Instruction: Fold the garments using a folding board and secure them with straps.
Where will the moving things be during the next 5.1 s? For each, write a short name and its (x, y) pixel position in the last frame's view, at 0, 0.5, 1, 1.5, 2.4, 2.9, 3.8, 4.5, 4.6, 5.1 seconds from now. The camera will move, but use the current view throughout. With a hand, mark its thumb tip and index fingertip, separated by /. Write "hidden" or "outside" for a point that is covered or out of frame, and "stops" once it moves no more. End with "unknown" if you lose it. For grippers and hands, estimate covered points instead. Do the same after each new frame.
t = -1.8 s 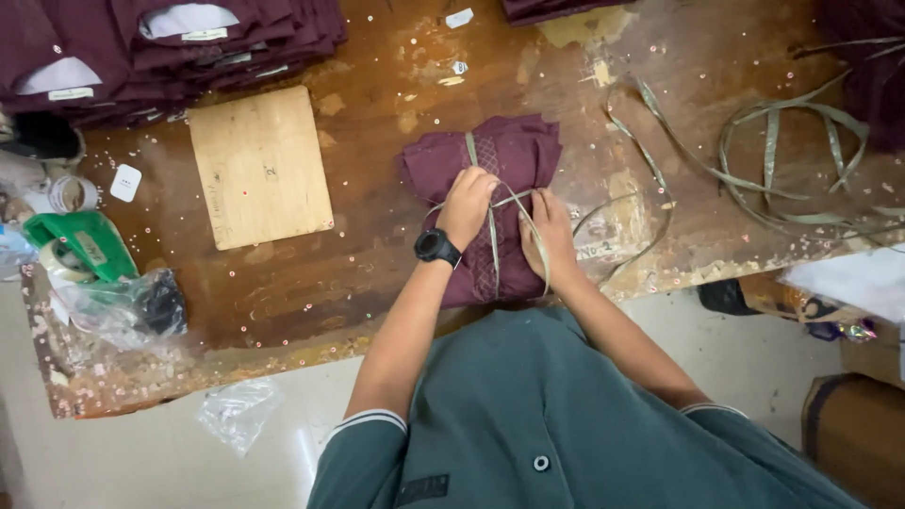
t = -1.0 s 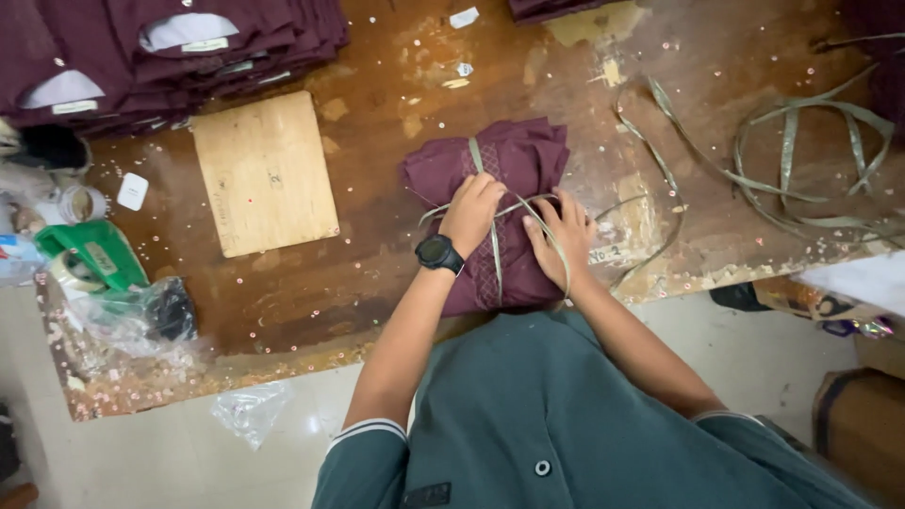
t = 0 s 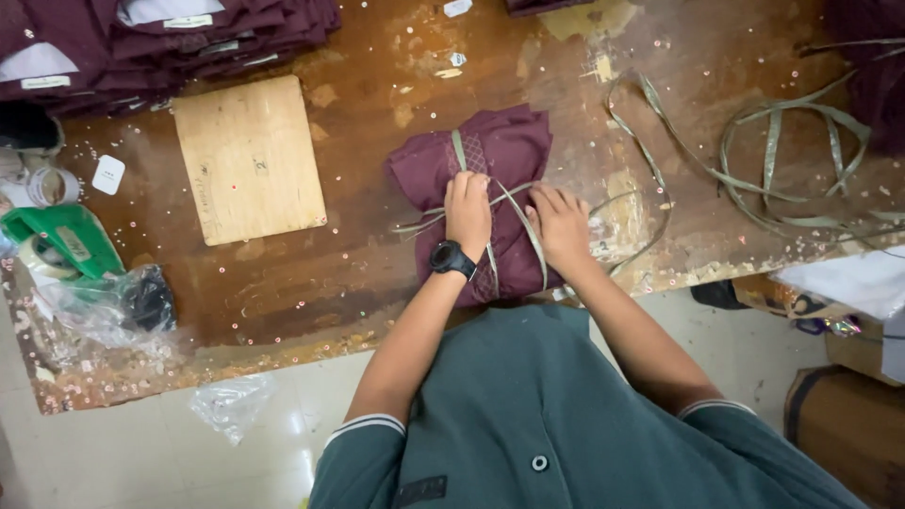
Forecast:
left hand: (483, 182)/(488, 182) (496, 189)/(491, 187) (507, 206)/(503, 192) (517, 197)/(509, 189) (505, 200)/(504, 184) (475, 197)/(485, 189) (485, 189)/(486, 177) stops
right hand: (526, 207)/(529, 192) (515, 211)/(526, 187) (537, 189)/(542, 185) (527, 189)/(541, 182) (514, 201)/(507, 194) (520, 236)/(515, 238) (481, 215)/(488, 191) (472, 198)/(483, 196) (475, 202)/(483, 194) (491, 199)/(491, 197)

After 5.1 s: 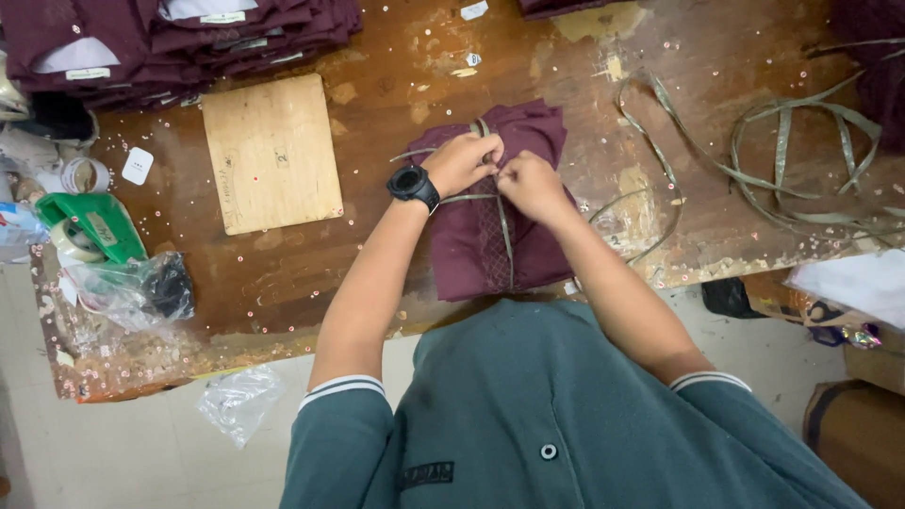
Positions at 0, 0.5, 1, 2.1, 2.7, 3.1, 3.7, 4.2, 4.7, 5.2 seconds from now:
olive green strap: (496, 177) (498, 185) (503, 194) (496, 204) (496, 202) (491, 197) stops
left hand: (495, 175)/(493, 161) (495, 172)/(492, 162) (499, 149)/(497, 137) (493, 214)/(492, 213) (493, 207)/(494, 205) (486, 204)/(486, 205) (488, 204)/(482, 210) (490, 207)/(486, 208) stops
right hand: (502, 182)/(502, 180) (512, 179)/(511, 191) (520, 229)/(514, 227) (528, 259)/(523, 251) (518, 153)/(509, 137) (499, 208)/(492, 198) (495, 204)/(489, 198) (501, 208)/(500, 205) (493, 192)/(502, 183) (491, 187)/(488, 187)

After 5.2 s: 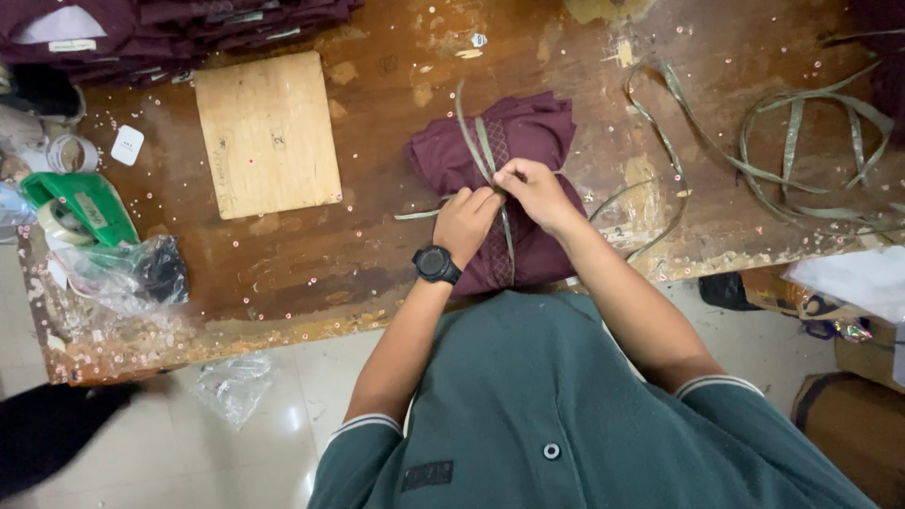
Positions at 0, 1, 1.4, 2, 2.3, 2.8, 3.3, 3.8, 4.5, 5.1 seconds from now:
olive green strap: (498, 185) (501, 204) (502, 207) (503, 211) (509, 212) (506, 206) stops
left hand: (498, 203)/(496, 202) (481, 189)/(479, 190) (483, 207)/(485, 203) (495, 209)/(496, 211) (505, 211)/(504, 212) (505, 213)/(507, 216) (505, 212)/(505, 211) (495, 203)/(499, 211) (498, 191)/(501, 196) (499, 205)/(503, 197)
right hand: (498, 176)/(494, 176) (521, 225)/(518, 230) (527, 235)/(526, 242) (524, 240)/(528, 250) (525, 238)/(525, 249) (617, 157)/(651, 130) (514, 222)/(518, 222) (529, 202)/(527, 211) (513, 203)/(508, 212) (509, 210)/(502, 200)

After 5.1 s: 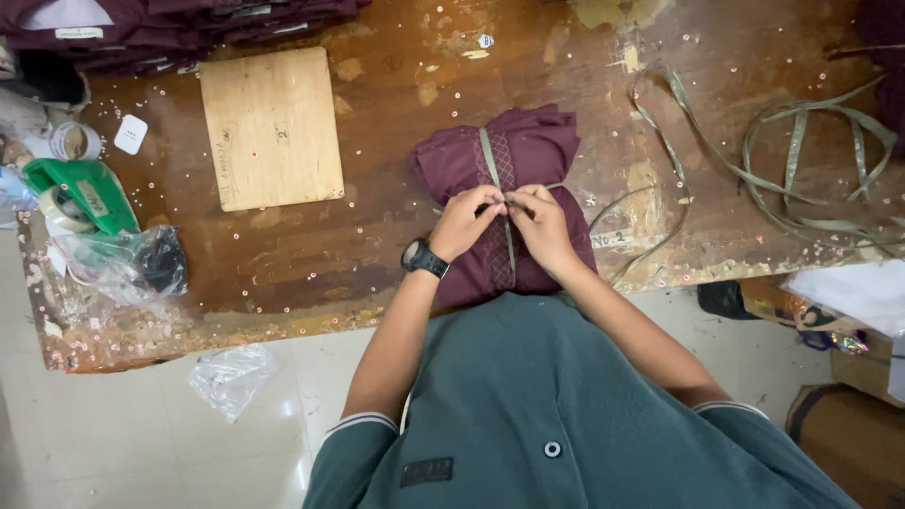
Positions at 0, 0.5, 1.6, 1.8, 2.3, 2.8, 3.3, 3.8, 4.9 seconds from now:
left hand: (501, 204)/(505, 196) (503, 211)/(503, 204) (507, 205)/(500, 207) (507, 199)/(498, 205) (496, 196)/(489, 208) (481, 199)/(471, 208) (488, 203)/(487, 195) (490, 202)/(488, 202) (482, 198)/(468, 203)
right hand: (511, 209)/(505, 199) (512, 212)/(520, 177) (509, 213)/(509, 208) (504, 217)/(504, 213) (504, 209)/(508, 208) (522, 216)/(524, 217) (519, 218)/(525, 203) (519, 208)/(523, 201) (540, 214)/(538, 208)

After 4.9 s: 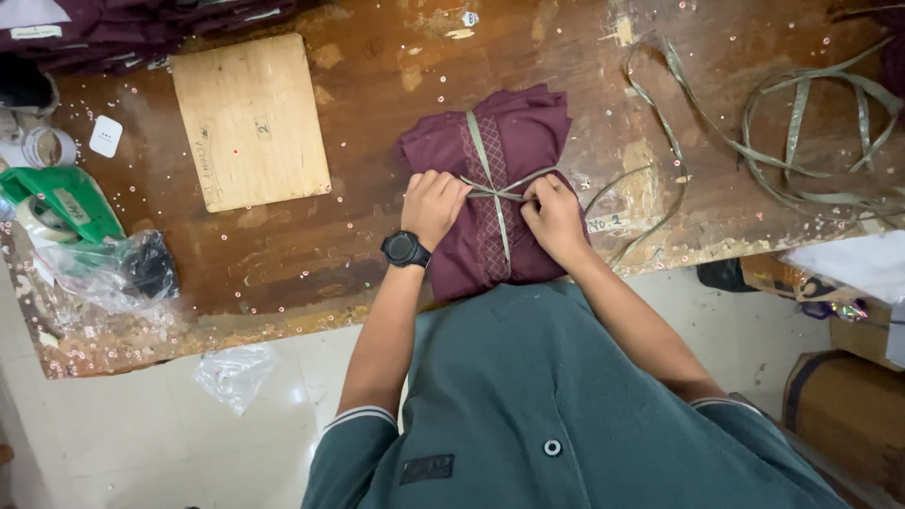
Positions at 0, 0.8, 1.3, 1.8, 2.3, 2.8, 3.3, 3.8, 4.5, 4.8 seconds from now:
bundle of folded maroon shirts: (491, 189) (488, 178) (468, 140) (468, 147) (471, 210) (508, 222) (668, 243) (733, 215) outside outside
olive green strap: (496, 194) (490, 185) (464, 142) (466, 149) (471, 219) (515, 226) (704, 254) (795, 221) outside outside
left hand: (471, 189)/(457, 195) (421, 170)/(418, 174) (394, 181)/(419, 167) (425, 184)/(410, 175) (440, 233)/(425, 225) (476, 239)/(466, 227) (675, 267)/(637, 253) (763, 225)/(731, 211) outside outside
right hand: (532, 202)/(529, 197) (539, 136)/(539, 147) (544, 169)/(535, 155) (518, 175)/(530, 161) (510, 243)/(520, 229) (564, 281)/(574, 258) (768, 315)/(763, 292) (855, 289)/(844, 269) outside outside

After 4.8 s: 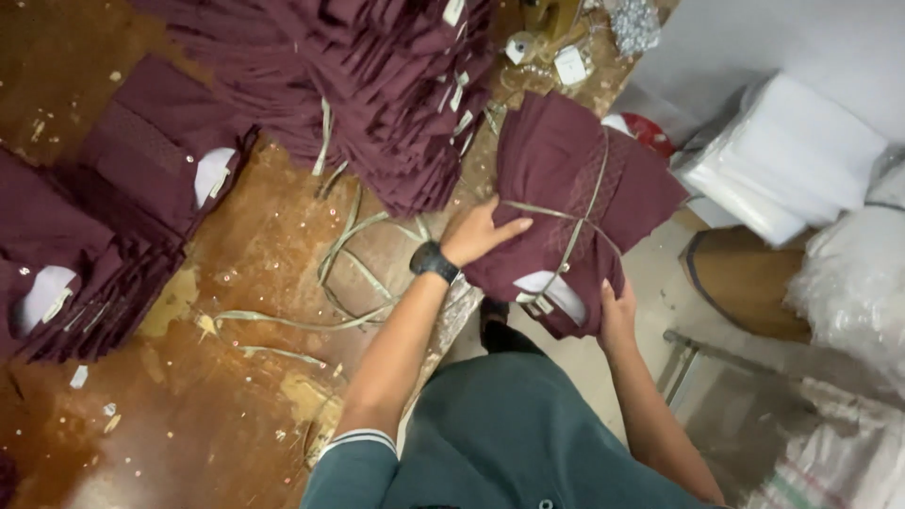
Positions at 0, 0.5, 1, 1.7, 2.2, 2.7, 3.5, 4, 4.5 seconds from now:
bundle of folded maroon shirts: (577, 215) (538, 138) (537, 138) (552, 130) (552, 130) hidden hidden hidden hidden
olive green strap: (583, 219) (536, 122) (530, 125) (532, 132) hidden hidden hidden hidden hidden
left hand: (532, 223)/(512, 201) (518, 200)/(510, 176) (504, 220)/(494, 195) (451, 320)/(439, 300) outside/(422, 503) outside outside outside outside
right hand: (605, 277)/(612, 262) (558, 191)/(589, 171) (547, 196)/(579, 178) (540, 230)/(568, 215) (420, 468)/(406, 445) outside outside outside outside

